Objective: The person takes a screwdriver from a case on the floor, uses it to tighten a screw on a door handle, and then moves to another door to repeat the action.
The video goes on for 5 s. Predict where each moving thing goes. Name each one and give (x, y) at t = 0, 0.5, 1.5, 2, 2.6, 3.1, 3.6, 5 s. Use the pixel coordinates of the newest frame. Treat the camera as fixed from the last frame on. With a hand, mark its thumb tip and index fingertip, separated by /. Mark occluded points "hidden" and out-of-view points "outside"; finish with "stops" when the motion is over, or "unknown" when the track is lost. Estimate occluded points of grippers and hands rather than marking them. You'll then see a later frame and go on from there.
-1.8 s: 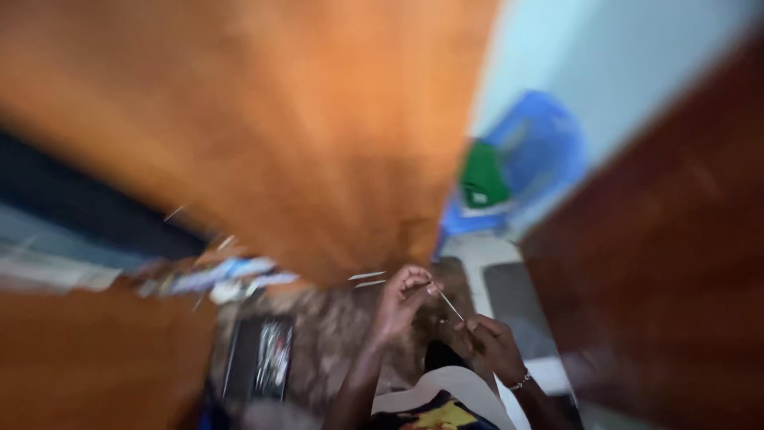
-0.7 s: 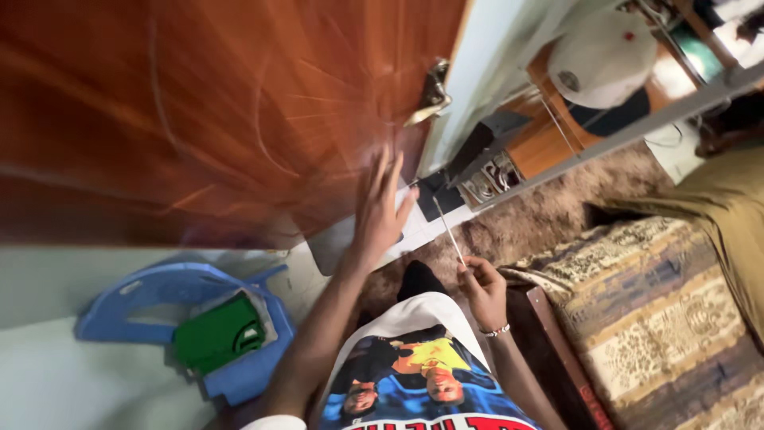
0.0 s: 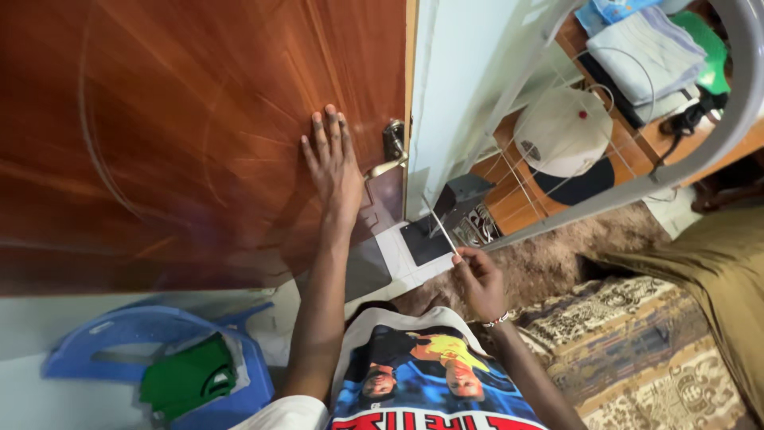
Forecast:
screwdriver with yellow and black handle: (450, 241) (439, 205) (421, 180) (417, 178) (420, 175) (420, 179) (420, 174) (418, 172)
reddish-brown wooden door with metal lever handle: (221, 143) (210, 146) (199, 133) stops
left hand: (357, 162)/(338, 116) (369, 159)/(337, 117) (401, 138)/(407, 140) (399, 140)/(407, 142) (403, 139)/(414, 141) (403, 138)/(413, 142) (403, 137)/(413, 140) (400, 135)/(414, 132)
right hand: (457, 260)/(455, 253) (446, 222)/(445, 214) (425, 187)/(427, 185) (424, 186)/(424, 187) (429, 184)/(423, 186) (428, 187)/(420, 188) (422, 186)/(427, 176) (421, 182)/(423, 178)

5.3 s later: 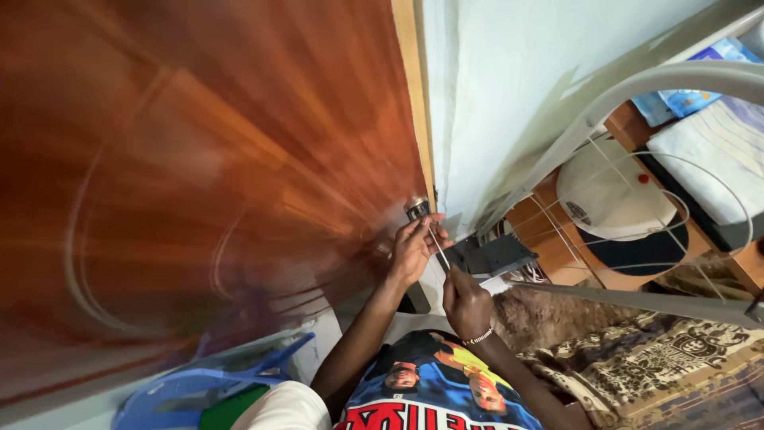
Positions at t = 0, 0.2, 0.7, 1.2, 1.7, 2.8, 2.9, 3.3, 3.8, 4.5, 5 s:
screwdriver with yellow and black handle: (444, 256) (443, 252) (443, 258) (458, 280) (449, 269) (449, 264) (448, 265) (449, 265) (452, 267) (443, 265) (442, 259)
left hand: (425, 219)/(441, 217) (424, 219)/(440, 219) (427, 218)/(440, 218) (442, 240)/(453, 237) (437, 233)/(437, 225) (413, 231)/(409, 227) (410, 231)/(409, 227) (408, 230)/(408, 227) (410, 232)/(411, 231) (419, 229)/(410, 233) (429, 229)/(430, 220)
right hand: (450, 276)/(453, 265) (449, 274)/(450, 264) (455, 271)/(442, 272) (466, 295)/(453, 296) (457, 283)/(449, 285) (454, 275)/(451, 272) (453, 275)/(451, 273) (454, 279)/(456, 276) (456, 277)/(457, 274) (450, 271)/(442, 272) (446, 270)/(449, 274)

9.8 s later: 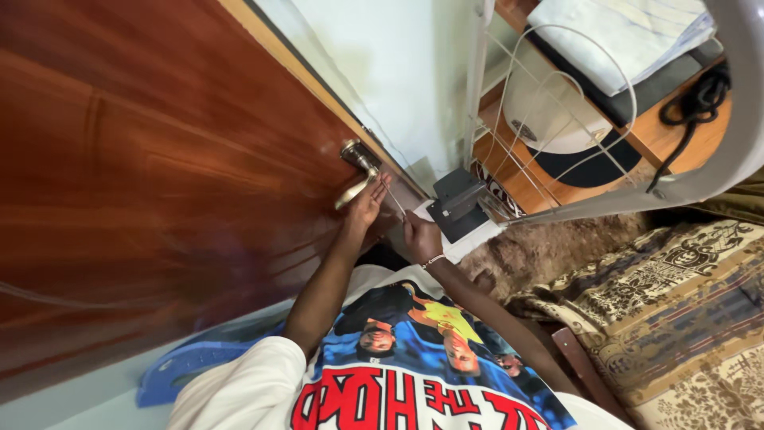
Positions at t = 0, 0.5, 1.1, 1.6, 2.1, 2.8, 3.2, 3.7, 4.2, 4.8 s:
screwdriver with yellow and black handle: (401, 209) (406, 209) (435, 250) (434, 252) (396, 206) (386, 197) (383, 198) (382, 199) (407, 205) (475, 297)
left hand: (379, 175)/(383, 168) (379, 170)/(385, 165) (363, 203)/(364, 199) (346, 159)/(336, 169) (361, 166)/(375, 158) (359, 158)/(368, 150) (357, 158)/(371, 154) (360, 160)/(372, 156) (359, 173)/(356, 166) (384, 169)/(372, 180)
right hand: (406, 220)/(406, 211) (412, 214)/(403, 219) (440, 255)/(434, 259) (440, 264)/(434, 266) (398, 221)/(399, 215) (388, 214)/(389, 208) (386, 213)/(385, 207) (388, 209)/(384, 211) (418, 217)/(409, 224) (480, 312)/(475, 312)

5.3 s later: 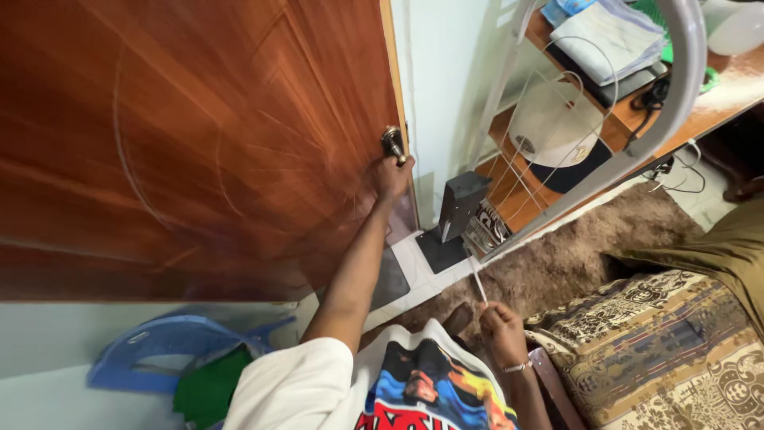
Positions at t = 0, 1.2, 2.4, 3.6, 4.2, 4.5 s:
screwdriver with yellow and black handle: (482, 294) (543, 338) outside outside outside outside
reddish-brown wooden door with metal lever handle: (215, 149) (335, 275) outside outside stops
left hand: (414, 154)/(405, 161) (453, 344)/(438, 340) outside outside outside outside
right hand: (487, 305)/(481, 305) (549, 353)/(544, 357) outside outside outside outside

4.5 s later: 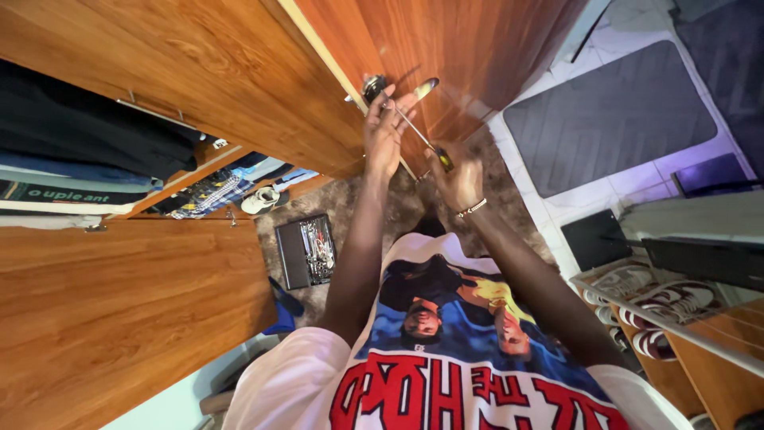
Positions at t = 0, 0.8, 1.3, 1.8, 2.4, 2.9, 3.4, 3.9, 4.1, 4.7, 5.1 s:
screwdriver with yellow and black handle: (426, 142) (415, 128) (412, 125) (404, 120) (414, 124) (428, 161) (424, 149) (423, 148) (419, 146) stops
left hand: (390, 103)/(391, 89) (378, 89)/(385, 80) (375, 89)/(385, 78) (373, 88)/(385, 79) (377, 89)/(389, 80) (400, 136)/(405, 124) (395, 121)/(400, 113) stops
right hand: (428, 153)/(435, 142) (420, 134)/(422, 130) (417, 132)/(419, 126) (410, 130)/(412, 134) (427, 138)/(419, 139) (434, 172)/(432, 170) (426, 156)/(425, 156) (426, 153)/(425, 148) (423, 152)/(424, 147) (425, 153)/(420, 156) (424, 149)/(420, 147)

